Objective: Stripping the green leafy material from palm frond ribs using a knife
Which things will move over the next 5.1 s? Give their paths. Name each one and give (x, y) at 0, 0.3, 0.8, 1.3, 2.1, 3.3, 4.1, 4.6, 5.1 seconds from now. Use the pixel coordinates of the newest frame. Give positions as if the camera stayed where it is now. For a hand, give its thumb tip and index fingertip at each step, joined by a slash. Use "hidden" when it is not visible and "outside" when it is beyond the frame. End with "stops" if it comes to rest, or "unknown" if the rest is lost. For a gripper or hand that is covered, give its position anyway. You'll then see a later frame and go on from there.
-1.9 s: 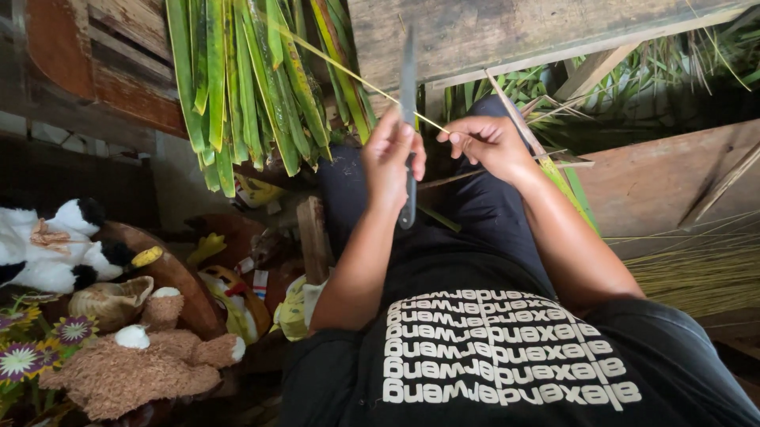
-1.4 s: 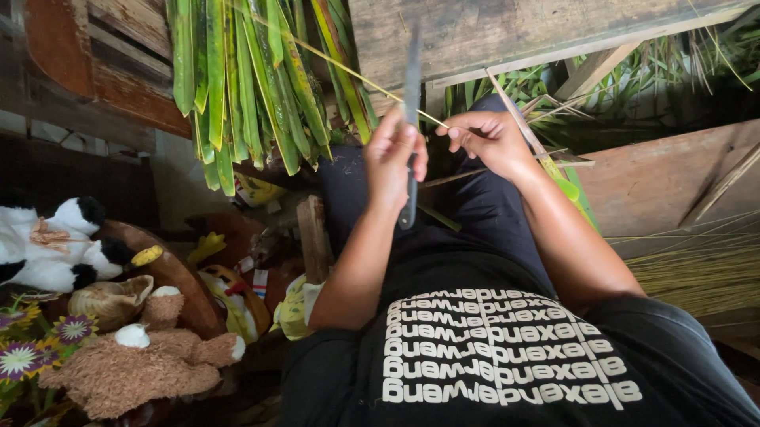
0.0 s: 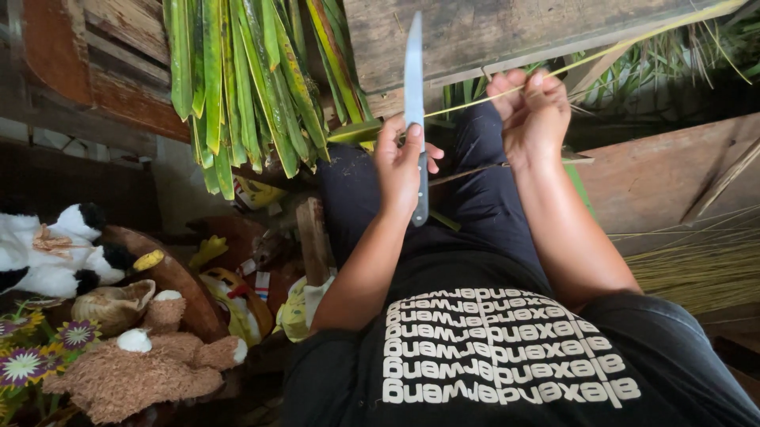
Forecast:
knife with black handle: (414, 119) (402, 106) (426, 112) (430, 116) (418, 116) (440, 125) (403, 110) (403, 125) (462, 140)
thin yellow-green palm rib: (534, 81) (529, 100) (501, 163) (513, 160) (507, 161) (531, 181) (543, 189) (576, 191) (542, 184)
left hand: (419, 131)/(416, 120) (401, 113)/(402, 106) (427, 122)/(429, 108) (429, 131)/(430, 120) (415, 126)/(398, 110) (439, 141)/(385, 88) (411, 121)/(396, 99) (402, 112)/(414, 101) (460, 155)/(436, 100)
right hand: (539, 77)/(536, 79) (501, 104)/(487, 122) (442, 140)/(430, 129) (460, 119)/(446, 114) (461, 124)/(446, 125) (456, 130)/(442, 115) (459, 132)/(449, 135) (484, 126)/(475, 123) (479, 127)/(469, 121)

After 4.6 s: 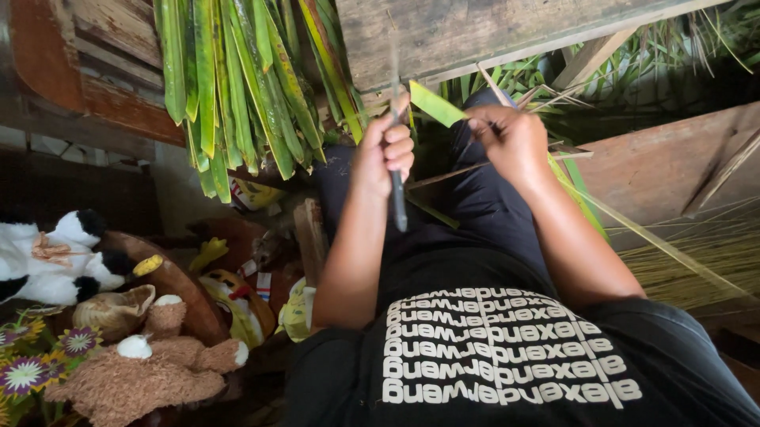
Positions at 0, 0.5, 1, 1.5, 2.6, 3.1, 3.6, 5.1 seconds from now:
knife with black handle: (395, 125) (454, 139) (446, 135) (413, 116) (403, 119) (454, 141) (433, 131) (428, 130)
thin yellow-green palm rib: (570, 187) (535, 181) (541, 187) (537, 188) (585, 176) (560, 182) stops
left hand: (394, 111)/(406, 100) (453, 153)/(428, 99) (447, 149)/(423, 106) (416, 128)/(380, 86) (401, 136)/(376, 93) (458, 151)/(445, 108) (435, 136)/(434, 110) (432, 135)/(429, 111)
right hand: (476, 124)/(467, 121) (471, 124)/(461, 119) (462, 129)/(457, 137) (455, 137)/(446, 132) (485, 124)/(480, 124) (473, 127)/(469, 127) stops

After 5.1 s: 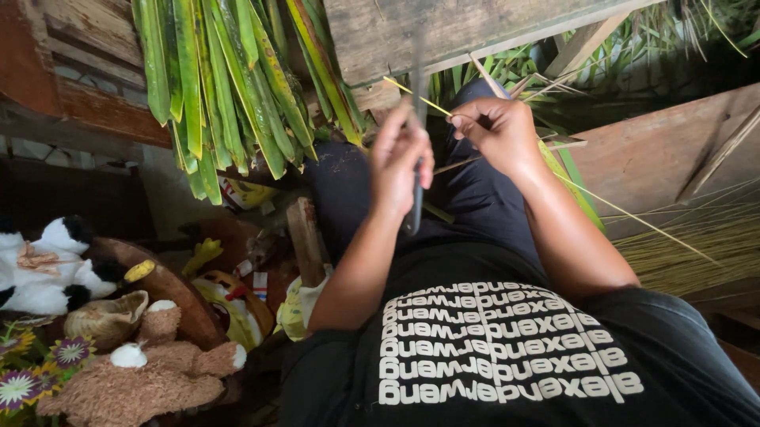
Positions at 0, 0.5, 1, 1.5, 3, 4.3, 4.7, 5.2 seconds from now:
knife with black handle: (417, 125) (407, 119) (395, 114) (392, 113) (423, 132) (438, 142) (350, 131) (393, 151)
thin yellow-green palm rib: (552, 174) (551, 176) (554, 178) (563, 182) (566, 175) (565, 162) (549, 127) (460, 83)
left hand: (421, 130)/(417, 105) (411, 130)/(395, 98) (401, 121)/(380, 92) (399, 121)/(373, 87) (428, 137)/(406, 100) (442, 151)/(414, 108) (358, 135)/(332, 107) (406, 173)/(397, 152)
right hand: (458, 122)/(455, 124) (454, 129)/(449, 131) (452, 130)/(444, 127) (461, 125)/(457, 125) (460, 128)/(456, 128) (457, 126)/(451, 127) (446, 136)/(443, 141) (417, 152)/(414, 155)

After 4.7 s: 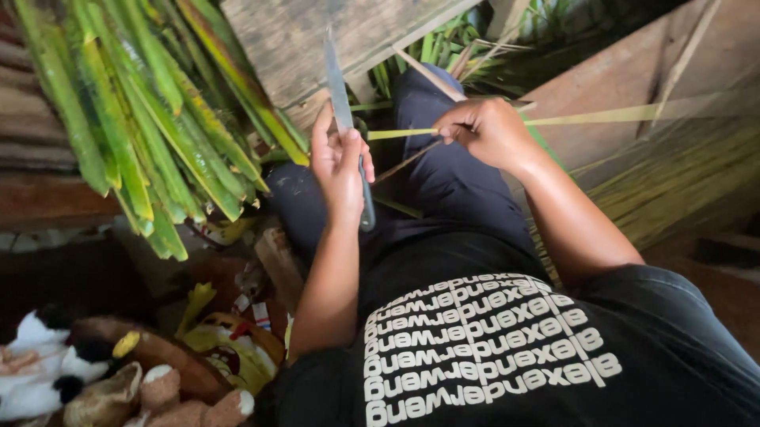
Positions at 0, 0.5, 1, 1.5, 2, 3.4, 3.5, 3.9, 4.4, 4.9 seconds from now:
knife with black handle: (346, 128) (390, 148) (392, 141) (403, 143) (415, 137) (395, 143) (395, 145) (375, 136) stops
thin yellow-green palm rib: (546, 121) (456, 77) (435, 76) (449, 77) (458, 78) hidden hidden hidden hidden hidden
green leaf strip with dry tan tip: (487, 113) (487, 113) (487, 113) (487, 113) (487, 113) (441, 112) (437, 112) (391, 104) (347, 116) hidden
green palm leaflet with brown edge: (232, 69) (232, 69) (232, 69) (232, 69) (232, 69) (232, 69) (232, 69) (232, 69) (232, 69) (306, 65)
left hand: (354, 132)/(327, 104) (403, 169)/(394, 148) (402, 167)/(399, 151) (415, 160)/(411, 144) (430, 149)/(420, 140) (404, 153)/(393, 140) (405, 153)/(393, 140) (393, 143)/(377, 143) (397, 146)/(385, 146) (397, 148)/(388, 146)
right hand: (443, 132)/(439, 136) (414, 148)/(411, 151) (412, 149)/(406, 139) (424, 137)/(418, 131) (433, 137)/(433, 133) (444, 124)/(452, 113) (441, 119)/(439, 109) (403, 110)/(390, 94) (360, 132)/(354, 119) (344, 131)/(348, 119)

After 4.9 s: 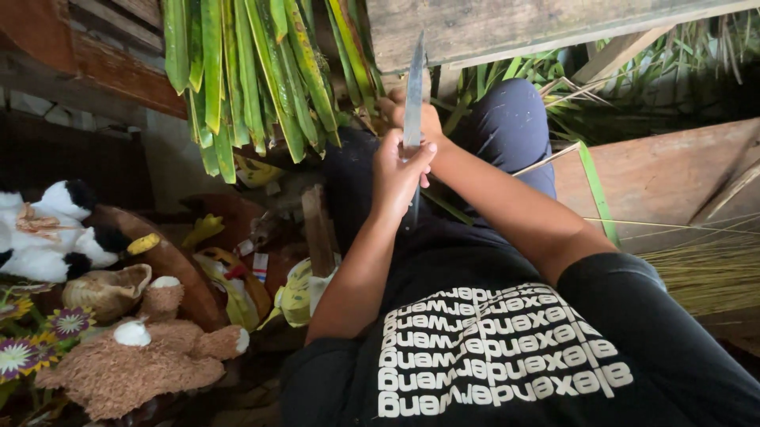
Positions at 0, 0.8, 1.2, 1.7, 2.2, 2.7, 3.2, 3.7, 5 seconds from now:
knife with black handle: (412, 133) (399, 136) (451, 150) (492, 157) (478, 162) (471, 163) (470, 161) (472, 149) (452, 128)
green palm leaflet with brown edge: (351, 50) (386, 58) (493, 74) (509, 81) (504, 85) (508, 76) (508, 81) (511, 81) (485, 91)
left hand: (435, 146)/(425, 142) (402, 135)/(409, 139) (452, 157)/(458, 157) (488, 163)/(487, 124) (469, 172)/(476, 141) (457, 175)/(469, 149) (460, 174)/(470, 148) (464, 159)/(465, 133) (452, 141)/(445, 112)
right hand: (376, 122)/(381, 110) (410, 128)/(402, 120) (496, 146)/(481, 141) (492, 152)/(495, 155) (487, 153)/(492, 166) (489, 162)/(483, 171) (488, 157)/(484, 162) (492, 158)/(488, 163) (487, 170)/(478, 167)

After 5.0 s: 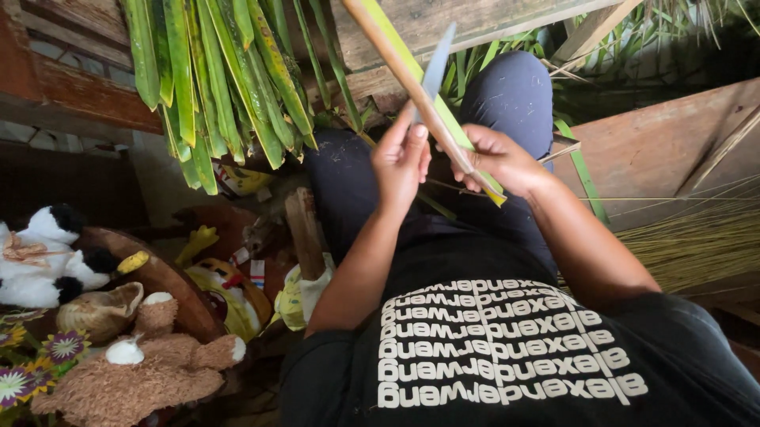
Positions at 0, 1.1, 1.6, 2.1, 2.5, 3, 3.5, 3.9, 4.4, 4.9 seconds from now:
knife with black handle: (420, 116) (438, 126) (433, 124) (430, 125) (429, 124) (408, 122) (417, 124) (434, 131) (409, 124) (402, 122)
green palm leaflet with brown edge: (410, 71) (426, 79) (434, 95) (442, 107) (449, 117) (464, 129) (484, 141) (495, 153) (514, 163) (525, 171)
left hand: (422, 129)/(411, 101) (437, 136)/(430, 108) (433, 135)/(423, 108) (432, 136)/(421, 109) (432, 136)/(420, 110) (410, 128)/(397, 105) (419, 130)/(404, 106) (438, 138)/(424, 112) (410, 132)/(396, 108) (404, 127)/(387, 103)
right hand: (461, 155)/(452, 153) (458, 138)/(453, 131) (452, 134)/(448, 128) (452, 138)/(451, 135) (452, 136)/(448, 134) (462, 147)/(464, 145) (462, 143)/(459, 140) (447, 134)/(446, 134) (462, 141)/(458, 142) (455, 135)/(450, 132)

